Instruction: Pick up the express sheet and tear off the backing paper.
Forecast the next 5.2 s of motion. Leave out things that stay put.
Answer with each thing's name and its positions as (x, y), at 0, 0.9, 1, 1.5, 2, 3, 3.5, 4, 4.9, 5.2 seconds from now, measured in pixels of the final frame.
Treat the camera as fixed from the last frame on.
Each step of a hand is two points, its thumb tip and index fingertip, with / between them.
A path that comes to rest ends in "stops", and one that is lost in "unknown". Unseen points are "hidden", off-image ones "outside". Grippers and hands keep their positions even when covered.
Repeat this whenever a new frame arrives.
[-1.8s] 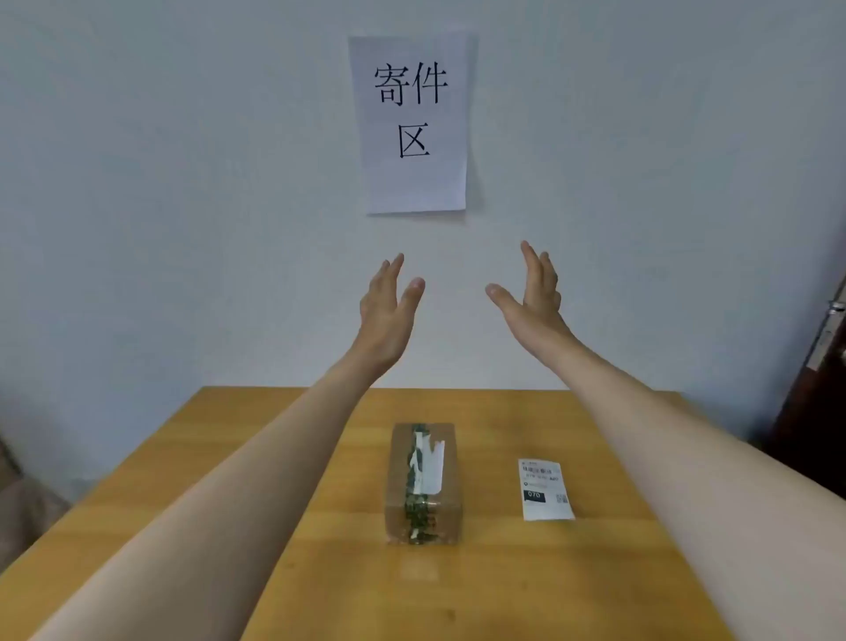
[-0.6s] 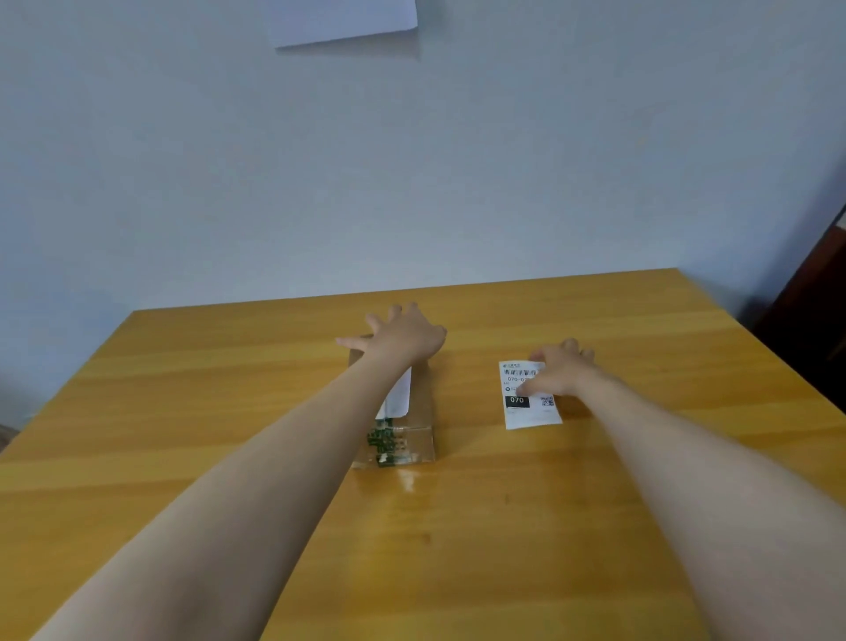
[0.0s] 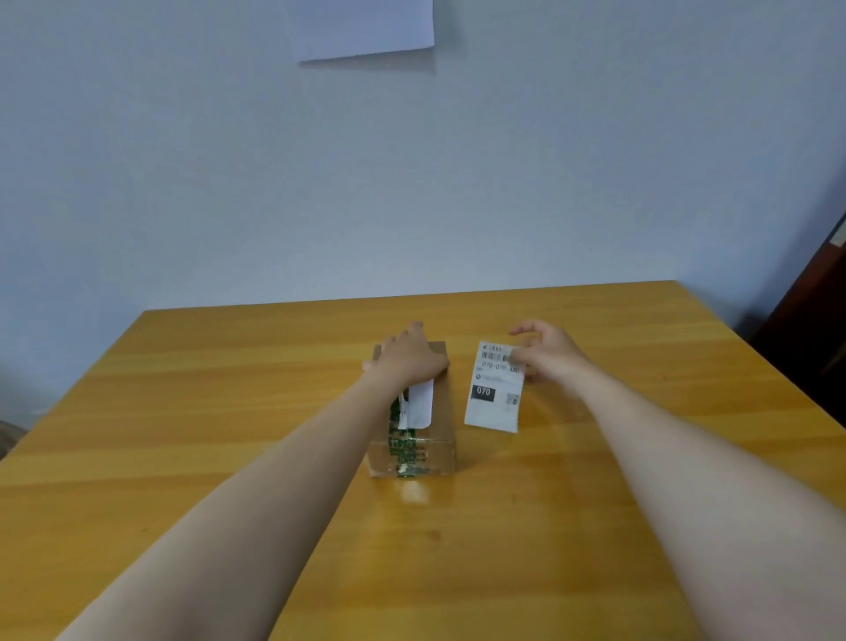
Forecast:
white printed shipping label: (496, 387) (394, 316) (399, 328) (411, 301) (413, 294) (395, 284) (396, 284) (407, 279) (411, 234) (408, 220)
blank white backing paper: hidden hidden hidden hidden hidden hidden hidden (391, 237) (373, 252) (357, 254)
left hand: (444, 363)/(418, 329) (381, 263)/(383, 272) (386, 258)/(388, 268) (383, 240)/(404, 241) (392, 229)/(409, 237) (392, 231)/(405, 240) (381, 234)/(397, 245) (377, 233)/(393, 244) (342, 255)/(346, 253) (316, 265)/(329, 262)
right hand: (514, 362)/(508, 339) (424, 242)/(417, 235) (403, 250)/(397, 248) (397, 231)/(402, 237) (415, 221)/(413, 228) (403, 229)/(408, 238) (422, 232)/(420, 245) (441, 218)/(432, 237) (471, 206)/(461, 222) (479, 202)/(469, 216)

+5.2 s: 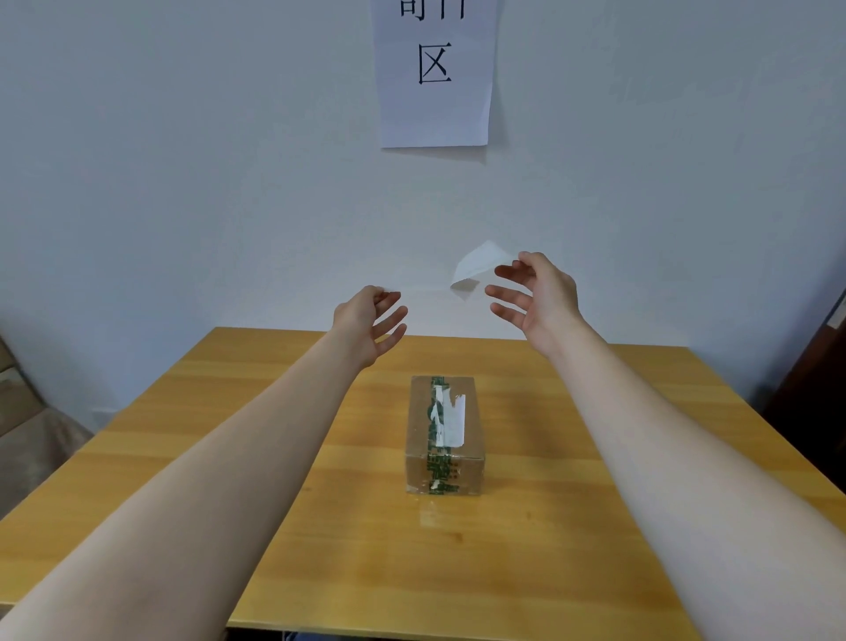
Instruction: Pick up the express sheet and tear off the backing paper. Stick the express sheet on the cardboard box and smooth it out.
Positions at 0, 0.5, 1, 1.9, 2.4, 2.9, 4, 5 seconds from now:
white printed shipping label: (478, 264) (468, 271) (488, 283) (466, 337) (452, 332) (443, 331) (442, 359) (446, 402)
blank white backing paper: (423, 289) (395, 293) (363, 353) hidden hidden (321, 419) stops
left hand: (387, 296)/(396, 295) (361, 312)/(369, 311) (325, 341)/(338, 335) (470, 315)/(456, 311) (439, 303)/(440, 308) (436, 302)/(439, 311) (423, 325)/(423, 331) (432, 375)/(426, 381)
right hand: (517, 260)/(509, 270) (514, 261)/(506, 271) (512, 275)/(507, 283) (472, 299)/(466, 311) (458, 321)/(458, 331) (457, 329)/(461, 359) (462, 396)/(468, 401) (461, 435)/(480, 432)

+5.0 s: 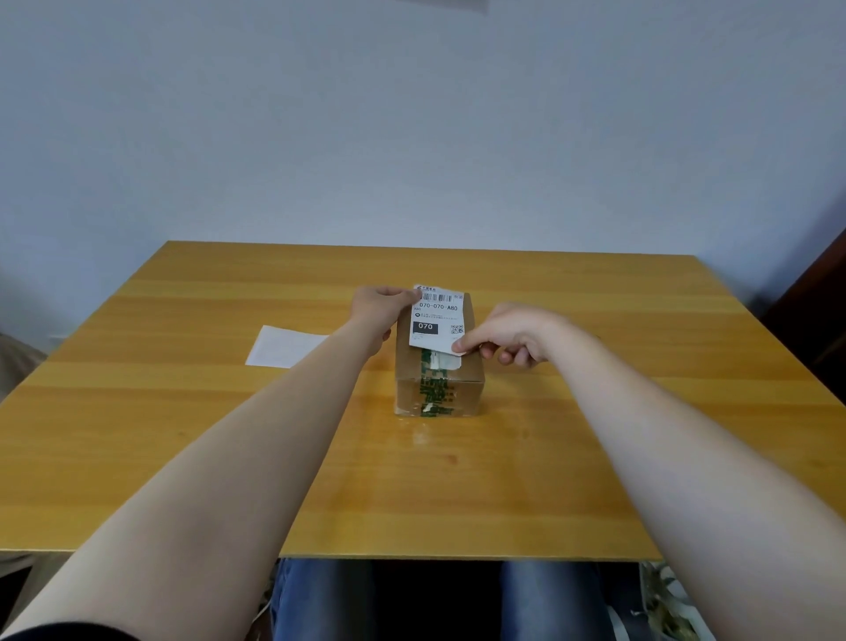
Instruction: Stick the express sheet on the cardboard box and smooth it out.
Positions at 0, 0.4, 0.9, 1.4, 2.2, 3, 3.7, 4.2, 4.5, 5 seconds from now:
white printed shipping label: (438, 320) (437, 321) (435, 321) (436, 319) (438, 321) (441, 327) (445, 333) (441, 318) (437, 302) (437, 303)
cardboard box with green tape: (439, 355) (439, 355) (439, 355) (439, 355) (439, 355) (440, 354) (446, 358) (442, 341) (437, 323) (438, 319)
left hand: (421, 291)/(414, 297) (420, 295)/(413, 300) (418, 295)/(411, 301) (418, 297)/(410, 302) (420, 297)/(410, 302) (436, 310)/(409, 287) (445, 319)/(412, 291) (439, 298)/(407, 280) (434, 283)/(403, 265) (432, 283)/(407, 266)
right hand: (455, 355)/(476, 352) (456, 355)/(472, 353) (455, 355)/(470, 352) (456, 351)/(468, 346) (458, 356)/(471, 351) (437, 333)/(462, 287) (443, 330)/(455, 292) (440, 305)/(450, 280) (434, 289)/(442, 265) (434, 285)/(442, 264)

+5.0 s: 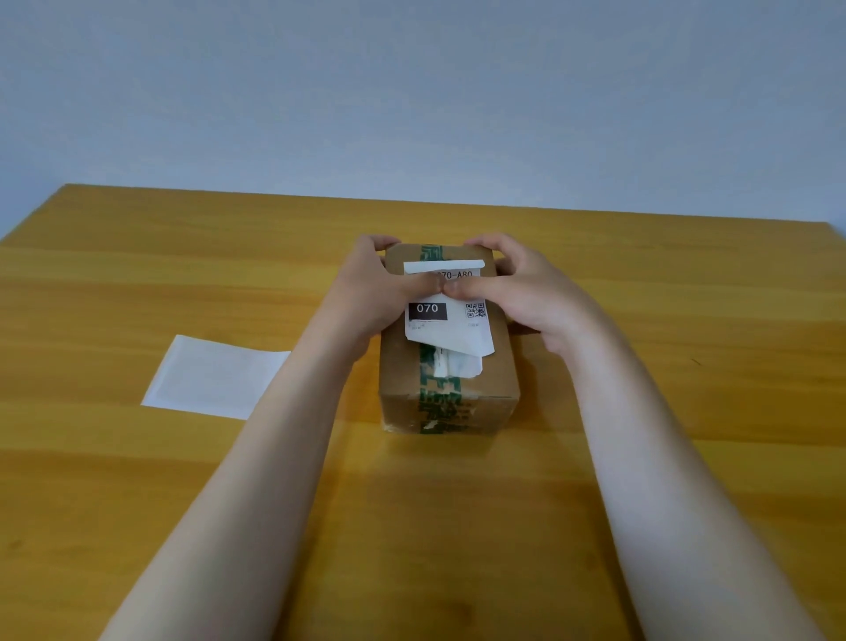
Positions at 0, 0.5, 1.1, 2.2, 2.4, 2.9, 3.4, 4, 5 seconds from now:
white printed shipping label: (447, 307) (448, 308) (449, 319) (453, 285) (451, 289) (452, 314) (458, 335) (451, 294) (455, 333)
cardboard box with green tape: (448, 340) (448, 341) (450, 359) (458, 329) (458, 332) (461, 356) (463, 375) (466, 337) (463, 374)
left hand: (441, 275)/(402, 242) (442, 264)/(401, 248) (435, 256)/(402, 259) (450, 275)/(401, 226) (447, 271)/(403, 235) (441, 269)/(400, 263) (443, 264)/(405, 275) (452, 286)/(423, 252) (440, 273)/(418, 285)
right hand: (444, 281)/(459, 241) (448, 271)/(461, 246) (440, 258)/(465, 260) (450, 290)/(467, 226) (447, 286)/(464, 234) (444, 280)/(463, 255) (445, 268)/(470, 271) (449, 295)/(447, 244) (438, 287)/(455, 270)

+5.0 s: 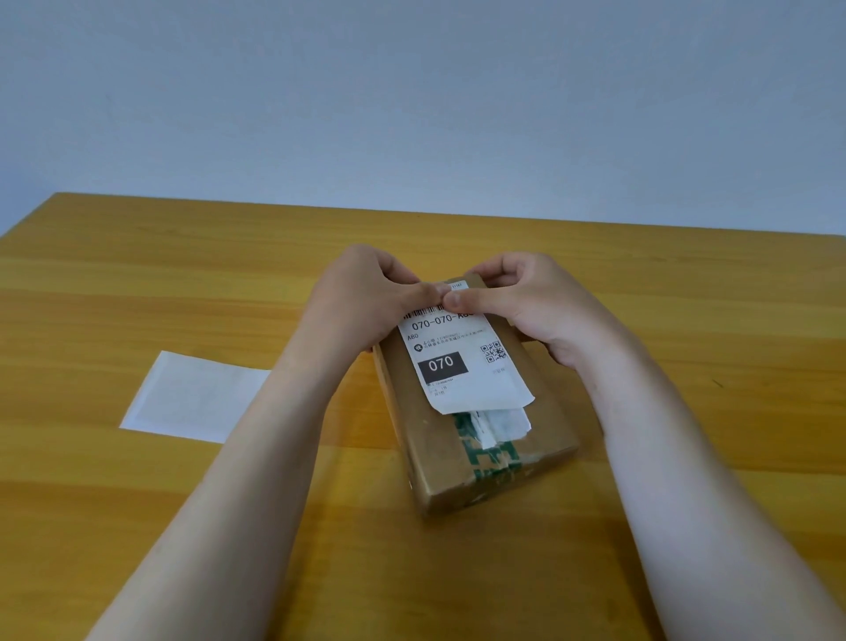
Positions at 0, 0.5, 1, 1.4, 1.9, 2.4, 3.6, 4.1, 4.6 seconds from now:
white printed shipping label: (460, 350) (449, 323) (454, 327) (451, 338) (448, 360) (448, 356) (443, 334) (444, 357) (442, 334)
cardboard box with green tape: (469, 395) (460, 366) (465, 374) (463, 382) (459, 402) (456, 399) (455, 378) (454, 401) (458, 378)
left hand: (444, 286)/(421, 299) (432, 250)/(413, 228) (458, 311)/(428, 262) (448, 295)/(424, 280) (446, 286)/(413, 301) (438, 274)/(421, 293) (443, 293)/(396, 287) (441, 286)/(398, 301) (416, 262)/(386, 284)
right hand: (441, 301)/(459, 283) (465, 259)/(478, 233) (446, 340)/(453, 252) (440, 313)/(445, 274) (436, 302)/(441, 291) (453, 277)/(455, 290) (428, 308)/(447, 260) (447, 282)/(454, 282) (422, 333)/(442, 294)

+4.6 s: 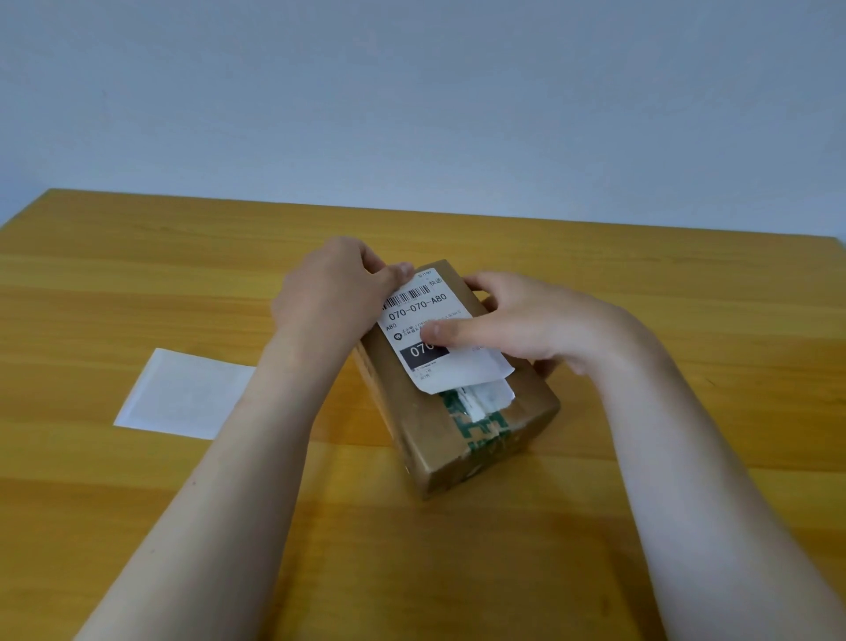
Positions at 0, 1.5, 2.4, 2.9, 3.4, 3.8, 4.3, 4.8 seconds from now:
white printed shipping label: (438, 332) (434, 354) (422, 317) (435, 311) (445, 330) (448, 339) (431, 298) (442, 310)
cardboard box with green tape: (453, 375) (448, 395) (436, 358) (443, 350) (452, 366) (459, 374) (441, 326) (451, 340)
left hand: (413, 260)/(382, 282) (434, 290)/(390, 319) (399, 270)/(368, 297) (433, 290)/(380, 277) (438, 289)/(375, 295) (417, 271)/(379, 302) (428, 266)/(372, 257) (437, 284)/(388, 264)
right hand: (418, 331)/(438, 292) (421, 333)/(453, 289) (438, 291)/(476, 258) (426, 306)/(461, 284) (430, 302)/(465, 315) (445, 299)/(474, 323) (457, 266)/(472, 256) (436, 294)/(464, 256)

